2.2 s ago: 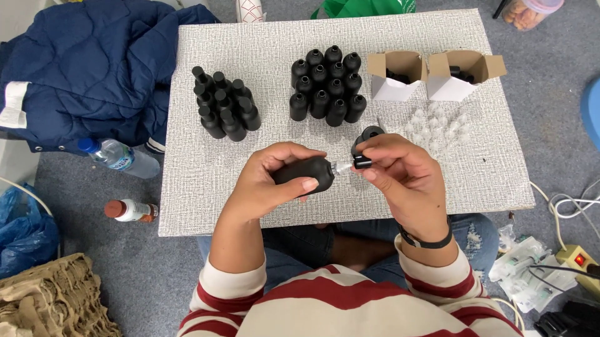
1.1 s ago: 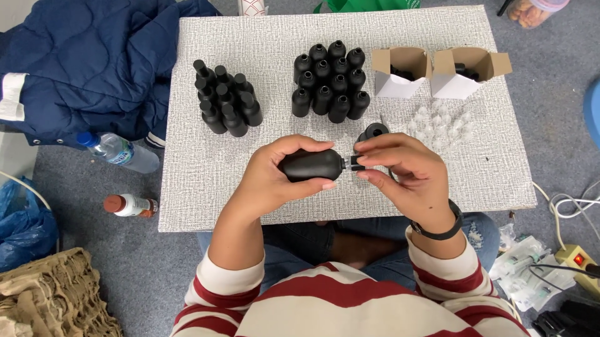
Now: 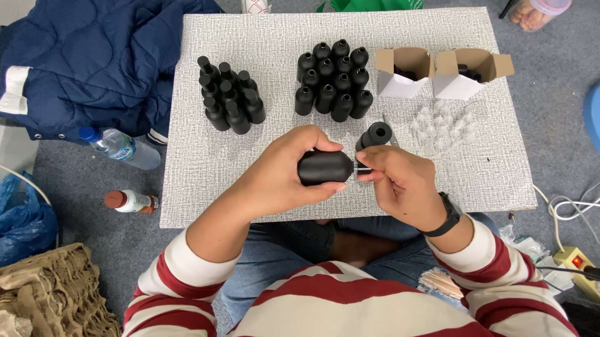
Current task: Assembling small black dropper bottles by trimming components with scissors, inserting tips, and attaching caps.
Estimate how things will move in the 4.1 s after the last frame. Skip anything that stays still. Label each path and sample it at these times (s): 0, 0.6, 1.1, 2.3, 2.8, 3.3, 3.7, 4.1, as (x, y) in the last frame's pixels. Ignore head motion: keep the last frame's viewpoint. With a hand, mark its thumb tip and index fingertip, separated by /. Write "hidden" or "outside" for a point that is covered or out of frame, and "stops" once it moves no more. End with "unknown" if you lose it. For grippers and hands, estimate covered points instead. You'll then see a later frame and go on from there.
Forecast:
small matte black bottle: (325, 168) (328, 172) (304, 160) (315, 165) (321, 167) (329, 167) (331, 174) (341, 178)
glossy black neck collar: (363, 168) (364, 172) (341, 153) (351, 166) (357, 164) hidden hidden hidden
black cylindrical pressing tool: (375, 137) (375, 137) (375, 137) (385, 167) (382, 165) (377, 163) (380, 171) (393, 175)
left hand: (337, 187)/(334, 147) (338, 191)/(335, 155) (320, 175)/(316, 141) (317, 176)/(311, 152) (326, 189)/(315, 157) (336, 182)/(329, 162) (338, 191)/(327, 165) (351, 198)/(341, 169)
right hand: (365, 164)/(358, 157) (365, 169)/(358, 162) (383, 174)/(379, 133) (382, 182)/(383, 146) (382, 178)/(377, 143) (368, 184)/(380, 145) (370, 191)/(383, 149) (381, 192)/(396, 148)

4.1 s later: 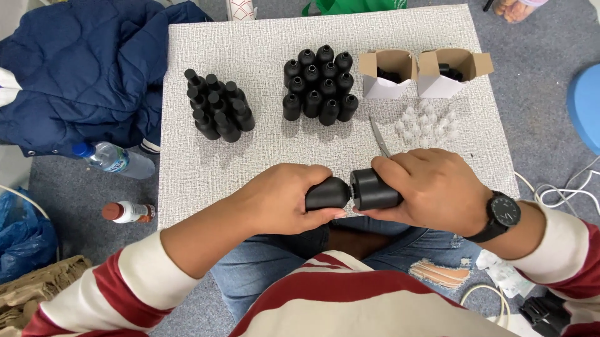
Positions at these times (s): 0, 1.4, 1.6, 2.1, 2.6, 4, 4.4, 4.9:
small matte black bottle: (327, 194) (331, 188) (324, 188) (318, 187) (326, 205) (313, 196) (323, 201) (325, 204)
black cylindrical pressing tool: (377, 189) (376, 186) (371, 188) (366, 180) (372, 195) (359, 187) (369, 195) (368, 198)
left hand: (337, 214)/(328, 184) (335, 207)/(321, 187) (331, 212)/(320, 187) (327, 208)/(323, 183) (340, 227)/(325, 201) (320, 209)/(313, 195) (335, 223)/(329, 221) (331, 225)/(320, 205)
right hand: (367, 205)/(379, 163) (364, 208)/(379, 174) (360, 234)/(375, 179) (376, 188)/(361, 154) (367, 208)/(371, 168) (351, 207)/(358, 166) (359, 209)/(368, 167) (358, 214)/(366, 173)

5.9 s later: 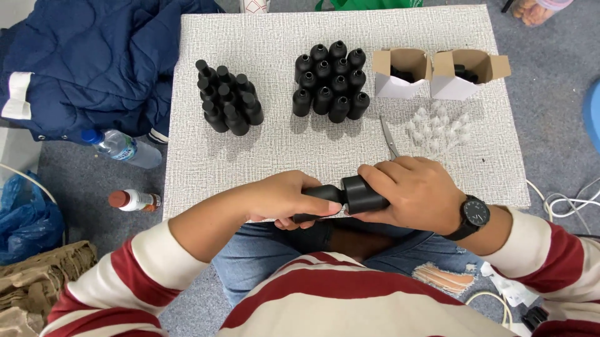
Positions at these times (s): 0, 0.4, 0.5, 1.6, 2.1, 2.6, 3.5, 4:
small matte black bottle: (320, 198) (326, 203) (328, 203) (331, 174) (333, 186) (330, 193) (303, 164) (342, 183)
glossy black neck collar: hidden hidden hidden hidden hidden hidden (302, 135) (353, 155)
black cylindrical pressing tool: (366, 194) (369, 201) (369, 202) (389, 173) (382, 186) (373, 193) (366, 144) (375, 141)
left hand: (334, 209)/(320, 217) (337, 219)/(326, 214) (337, 219)/(324, 210) (340, 193)/(333, 174) (339, 208)/(335, 182) (331, 211)/(337, 179) (277, 159)/(317, 147) (327, 178)/(351, 168)
right hand: (356, 211)/(361, 168) (359, 220)/(365, 178) (360, 225)/(365, 183) (375, 186)/(388, 147) (370, 207)/(381, 169) (363, 219)/(365, 186) (350, 158)/(372, 122) (371, 156)/(346, 151)

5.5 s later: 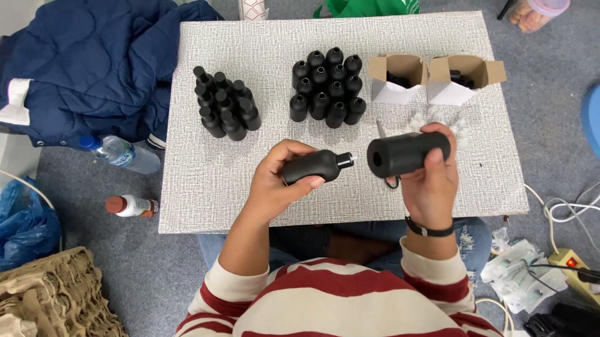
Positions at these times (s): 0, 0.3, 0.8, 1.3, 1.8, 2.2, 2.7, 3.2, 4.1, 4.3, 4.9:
small matte black bottle: (310, 168) (311, 169) (306, 172) (308, 134) (327, 140) (329, 142) (334, 161) (326, 165) (309, 170) (309, 183) (316, 197)
black cylindrical pressing tool: (408, 154) (396, 162) (373, 171) (333, 184) (335, 193) (341, 190) (342, 204) (337, 214) (361, 180) (355, 179) (363, 194)
left hand: (322, 180)/(314, 153) (326, 187)/(314, 155) (318, 193)/(310, 156) (311, 136)/(306, 95) (323, 101)/(347, 107) (330, 93)/(347, 95) (342, 94)/(355, 136) (338, 101)/(347, 141) (307, 175)/(311, 156) (312, 201)/(304, 182) (325, 215)/(313, 198)
right hand: (442, 148)/(429, 130) (406, 169)/(420, 140) (373, 186)/(395, 156) (327, 202)/(329, 173) (325, 188)/(324, 177) (330, 189)/(334, 173) (334, 203)/(331, 186) (338, 210)/(323, 197) (353, 209)/(352, 166) (351, 209)/(345, 157) (353, 212)/(353, 171)

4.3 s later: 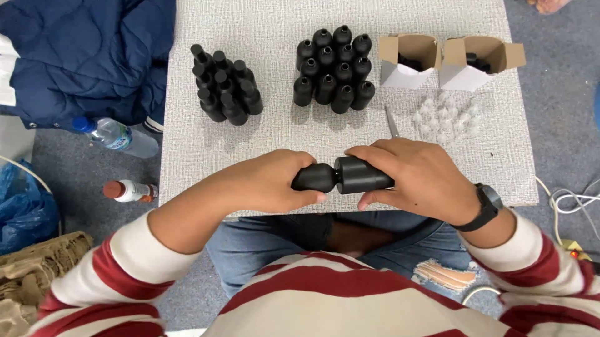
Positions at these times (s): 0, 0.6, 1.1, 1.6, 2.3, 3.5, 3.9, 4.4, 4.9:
small matte black bottle: (314, 178) (322, 194) (325, 197) (299, 158) (320, 180) (347, 173) (341, 172) (348, 178) (327, 156)
glossy black neck collar: hidden hidden hidden (327, 151) (330, 148) (361, 148) (357, 145) (356, 151) (330, 149)
black cylindrical pressing tool: (364, 175) (372, 191) (377, 196) (416, 155) (370, 139) (377, 134) stops
left hand: (318, 197)/(308, 177) (331, 213)/(318, 194) (331, 219)/(317, 203) (313, 178)/(310, 145) (295, 160)/(344, 173) (352, 179)/(352, 156) (362, 184)/(343, 153) (346, 177)/(349, 155) (340, 166)/(326, 143)
right hand: (358, 206)/(353, 152) (360, 209)/(361, 167) (366, 215)/(369, 172) (408, 187)/(413, 110) (361, 153)/(374, 122) (372, 148)/(357, 140) (367, 152)/(356, 141) (366, 151)/(353, 144) (428, 77)/(425, 75)

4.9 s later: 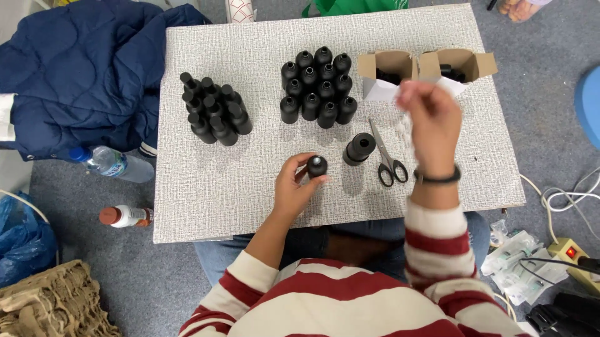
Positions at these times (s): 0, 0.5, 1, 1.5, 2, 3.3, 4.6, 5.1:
small matte black bottle: (316, 168) (288, 174) (276, 165) (279, 164) (279, 165) (279, 164) (297, 174) (302, 175)
glossy black neck collar: (318, 162) (297, 154) (276, 144) (280, 143) (280, 143) (280, 143) (292, 153) (296, 154)
small black cap: hidden hidden hidden hidden hidden (394, 66) (388, 81) (378, 88)
left hand: (329, 178)/(314, 156) (274, 159)/(290, 153) (249, 155)/(280, 153) (249, 155)/(285, 156) (251, 154)/(285, 156) (255, 154)/(288, 155) (283, 160)/(305, 153) (285, 161)/(308, 155)
right hand: (404, 89)/(401, 87) (383, 82)/(380, 70) (385, 75)/(381, 69) (384, 69)/(389, 76) (385, 72)/(389, 78) (400, 67)/(392, 54) (394, 90)/(384, 69) (383, 95)/(371, 79)

